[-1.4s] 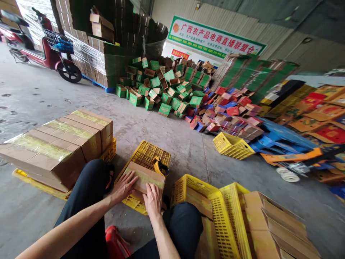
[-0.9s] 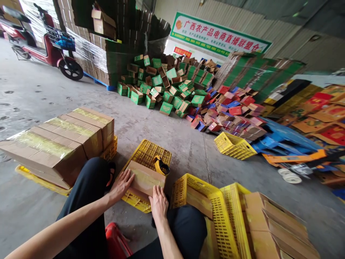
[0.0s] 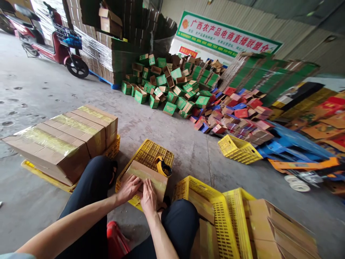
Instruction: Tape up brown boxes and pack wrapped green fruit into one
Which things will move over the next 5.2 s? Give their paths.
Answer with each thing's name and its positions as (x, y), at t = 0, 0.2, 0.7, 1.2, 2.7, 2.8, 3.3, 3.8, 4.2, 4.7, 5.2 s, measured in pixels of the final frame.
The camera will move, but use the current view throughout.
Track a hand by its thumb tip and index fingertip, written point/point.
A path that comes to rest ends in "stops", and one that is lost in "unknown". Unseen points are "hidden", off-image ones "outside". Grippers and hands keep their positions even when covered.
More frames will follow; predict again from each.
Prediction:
left hand: (138, 188)/(144, 182) (134, 186)/(139, 175) (129, 184)/(135, 172) (128, 182)/(134, 176) (135, 180)/(135, 173) (135, 180)/(135, 173) (135, 179)/(135, 171) (135, 175)/(133, 165) (138, 172)/(135, 166) (136, 167)/(142, 163) (132, 171)/(139, 164)
right hand: (143, 192)/(143, 179) (141, 190)/(142, 177) (137, 186)/(137, 174) (135, 183)/(132, 173) (151, 184)/(158, 179) (152, 185)/(159, 179) (157, 187)/(163, 180) (159, 187)/(165, 183) (163, 188)/(171, 176) (135, 178)/(144, 165) (129, 180)/(129, 169)

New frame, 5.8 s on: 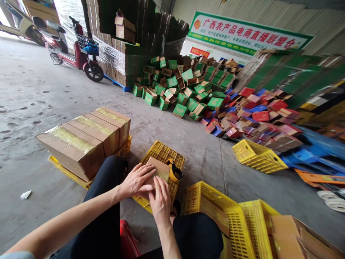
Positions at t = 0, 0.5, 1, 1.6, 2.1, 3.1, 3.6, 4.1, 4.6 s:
small taped brown cardboard box: (155, 178) (155, 179) (154, 179) (154, 178) (155, 179) (155, 178) (154, 177) (146, 177) (158, 187)
left hand: (153, 190)/(157, 171) (154, 192)/(159, 174) (152, 190)/(158, 176) (157, 187)/(159, 171) (157, 196)/(160, 170) (159, 200)/(167, 183) (159, 195)/(163, 174) (146, 183)/(148, 161) (143, 182)/(143, 169)
right hand: (151, 188)/(153, 175) (154, 189)/(160, 176) (160, 186)/(158, 175) (163, 178)/(162, 169) (160, 190)/(166, 179) unknown

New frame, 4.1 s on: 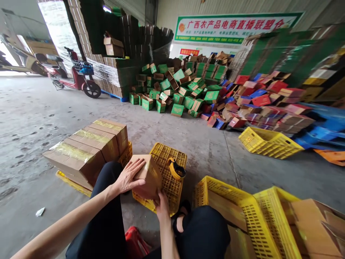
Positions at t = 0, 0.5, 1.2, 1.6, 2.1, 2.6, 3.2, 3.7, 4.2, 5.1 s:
small taped brown cardboard box: (146, 176) (160, 185) (161, 185) (161, 184) (161, 175) (156, 183) (155, 183) (155, 182) stops
left hand: (144, 181)/(145, 160) (145, 182)/(143, 170) (161, 207)/(163, 185) (144, 196)/(147, 174) (145, 181)/(144, 167) (147, 195)/(149, 173) (146, 192)/(148, 174) (148, 191)/(149, 172) (147, 193)/(145, 174) (159, 200)/(164, 185)
right hand: (161, 187)/(159, 182) (168, 195)/(177, 190) (162, 195)/(163, 186) (169, 195)/(177, 189) (158, 185)/(164, 176) (156, 187)/(163, 182) (145, 179)/(148, 173) (163, 190)/(174, 182) (160, 197)/(173, 186) (161, 196)/(163, 186)

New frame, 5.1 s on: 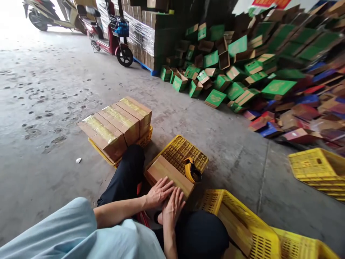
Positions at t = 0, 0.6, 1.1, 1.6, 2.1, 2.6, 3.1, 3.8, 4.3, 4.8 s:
left hand: (167, 199)/(175, 187) (161, 187)/(163, 172) (163, 174)/(166, 168) (166, 182)/(170, 174) (160, 174)/(162, 164) (163, 189)/(166, 180) (158, 181)/(160, 171) (156, 177)/(159, 171) (160, 175)/(163, 167) (165, 186)/(170, 178)
right hand: (170, 197)/(174, 187) (167, 189)/(174, 184) (164, 179)/(167, 171) (172, 186)/(178, 179) (175, 191)/(186, 185) (163, 191)/(171, 185) (170, 195)/(178, 189) (162, 174)/(163, 167) (170, 184)/(171, 177) (169, 190)/(176, 184)

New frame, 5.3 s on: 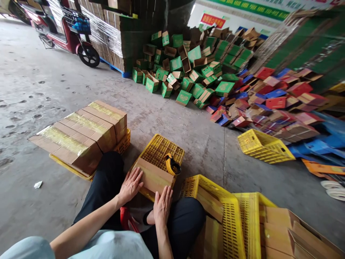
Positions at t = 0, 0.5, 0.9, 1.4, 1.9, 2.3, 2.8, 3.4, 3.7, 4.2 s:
small taped brown cardboard box: (153, 181) (153, 181) (161, 182) (153, 180) (147, 179) (148, 177) (147, 176) (148, 179) stops
left hand: (141, 182)/(143, 171) (142, 176)/(139, 167) (147, 176)/(145, 171) (144, 175)/(149, 165) (145, 196)/(150, 177) (144, 194)/(149, 184) (144, 192)/(151, 186) (147, 196)/(151, 179) (147, 194)/(151, 180) (148, 196)/(152, 176)

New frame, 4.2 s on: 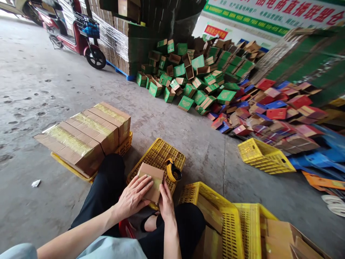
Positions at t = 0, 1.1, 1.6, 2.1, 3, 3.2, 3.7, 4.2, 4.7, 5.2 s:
small taped brown cardboard box: (149, 184) (146, 181) (140, 177) (151, 180) (152, 186) stops
left hand: (150, 202)/(154, 182) (148, 199)/(150, 177) (143, 189)/(141, 168) (136, 177)/(135, 164) (139, 187)/(140, 175) (137, 187)/(141, 176) (139, 188)/(140, 176) (141, 182)/(141, 171) (145, 185)/(143, 170) (147, 190)/(147, 175)
right hand: (162, 184)/(162, 176) (154, 185)/(157, 177) unknown

